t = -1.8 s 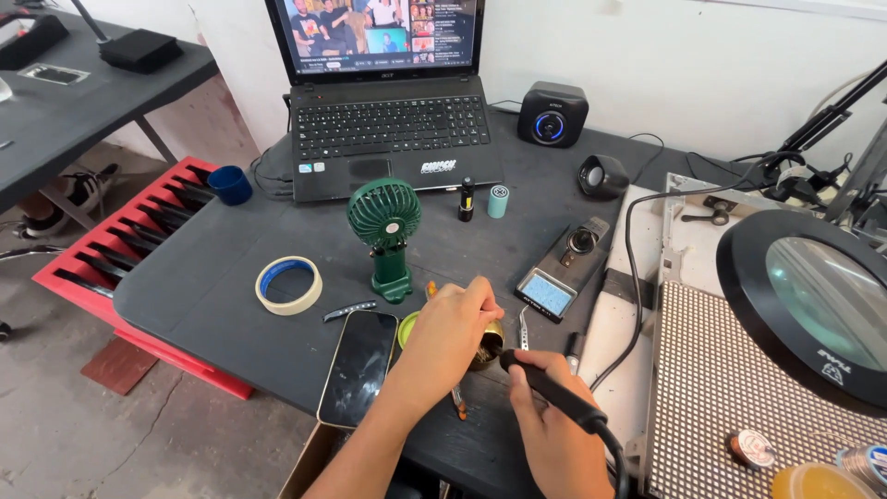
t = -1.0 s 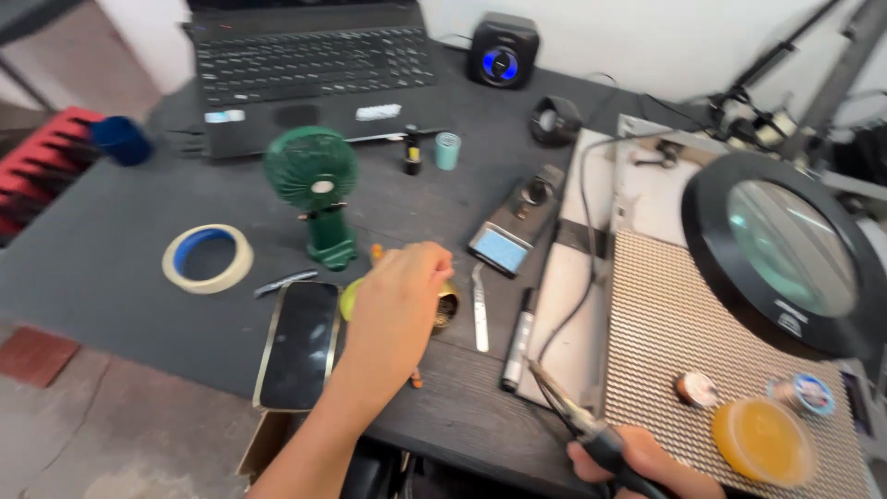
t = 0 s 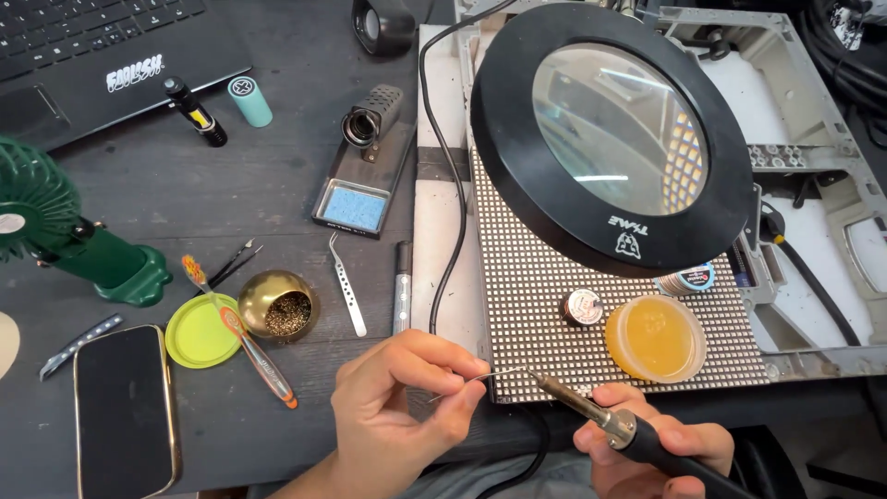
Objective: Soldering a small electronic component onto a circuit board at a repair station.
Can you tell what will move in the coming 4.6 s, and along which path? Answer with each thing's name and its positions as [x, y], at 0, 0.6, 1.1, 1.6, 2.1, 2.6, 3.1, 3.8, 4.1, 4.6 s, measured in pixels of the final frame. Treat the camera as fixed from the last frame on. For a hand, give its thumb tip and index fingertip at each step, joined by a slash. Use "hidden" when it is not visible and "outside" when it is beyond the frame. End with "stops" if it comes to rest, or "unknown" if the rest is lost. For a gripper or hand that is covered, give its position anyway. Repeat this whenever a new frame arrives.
black-handled soldering iron: [633, 437] [636, 436] [638, 437] [647, 433] [631, 498] outside [597, 495] [591, 488] [583, 491] [580, 489]
thin piece of solder wire: [488, 376] [491, 374] [492, 373] [490, 363] [488, 355] [526, 356] [542, 357] stops
left hand: [480, 385]/[454, 394] [482, 381]/[457, 390] [483, 381]/[457, 389] [466, 367]/[443, 373] [473, 352]/[495, 375] [501, 352]/[519, 372] [533, 357]/[517, 375] [535, 354]/[519, 374] [532, 355]/[518, 375] [527, 353]/[516, 375]
right hand: [700, 487]/[668, 443] [702, 484]/[670, 440] [703, 485]/[669, 441] [714, 476]/[679, 435] outside outside outside [642, 498]/outside outside/[612, 474] outside/[612, 474]

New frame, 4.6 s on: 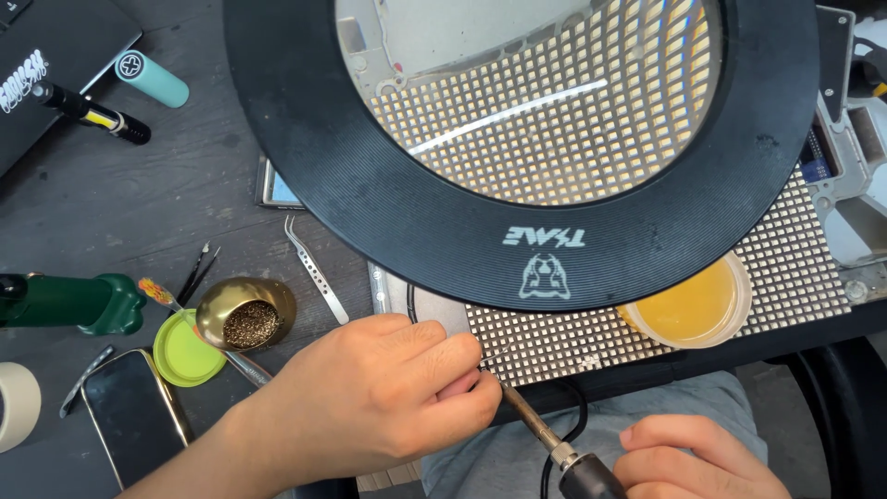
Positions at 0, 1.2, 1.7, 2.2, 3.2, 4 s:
left hand: [465, 363]/[452, 395] [448, 372]/[429, 408] [450, 375]/[431, 409] [452, 376]/[431, 410] [445, 378]/[425, 413] [448, 383]/[428, 415]
right hand: [651, 482]/[618, 450] [586, 493]/outside [588, 495]/outside [596, 496]/outside outside/[600, 491] [611, 498]/outside

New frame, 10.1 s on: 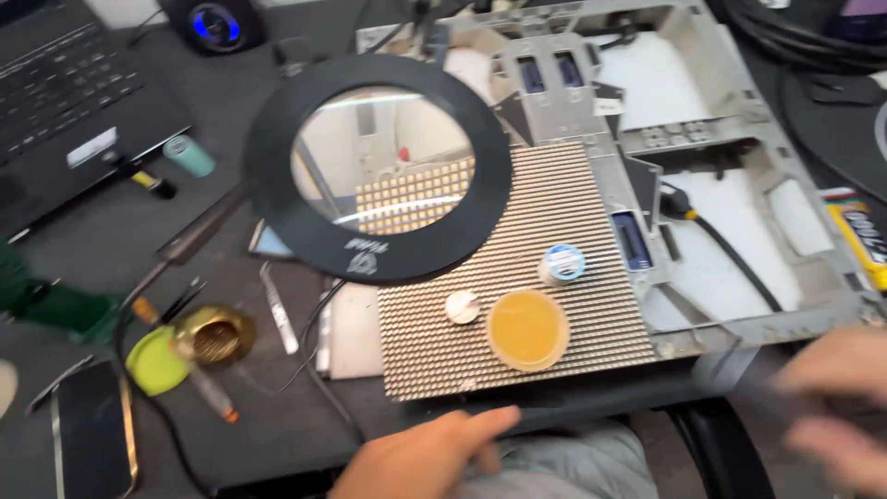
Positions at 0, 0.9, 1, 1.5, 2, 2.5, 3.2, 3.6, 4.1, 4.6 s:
grey cylindrical electric pen tool: [762, 391] [233, 406] [265, 398] [308, 378] [307, 384] [346, 428] [351, 407] [343, 400] [337, 403] [307, 426]
left hand: [470, 494]/[518, 413] [280, 423]/[263, 357] [304, 407]/[319, 350] [335, 398]/[325, 326] [333, 398]/[325, 326] [363, 404]/[366, 370] [375, 414]/[375, 381] [369, 412]/[362, 354] [368, 412]/[363, 359] [336, 431]/[347, 372]
right hand: [786, 439]/[763, 400] [405, 468]/[412, 398] [397, 455]/[407, 389] [403, 447]/[412, 386] [412, 440]/[418, 383] [412, 449]/[422, 390] [420, 454]/[425, 389] [422, 447]/[425, 388] [423, 446]/[423, 389] [401, 452]/[414, 383]

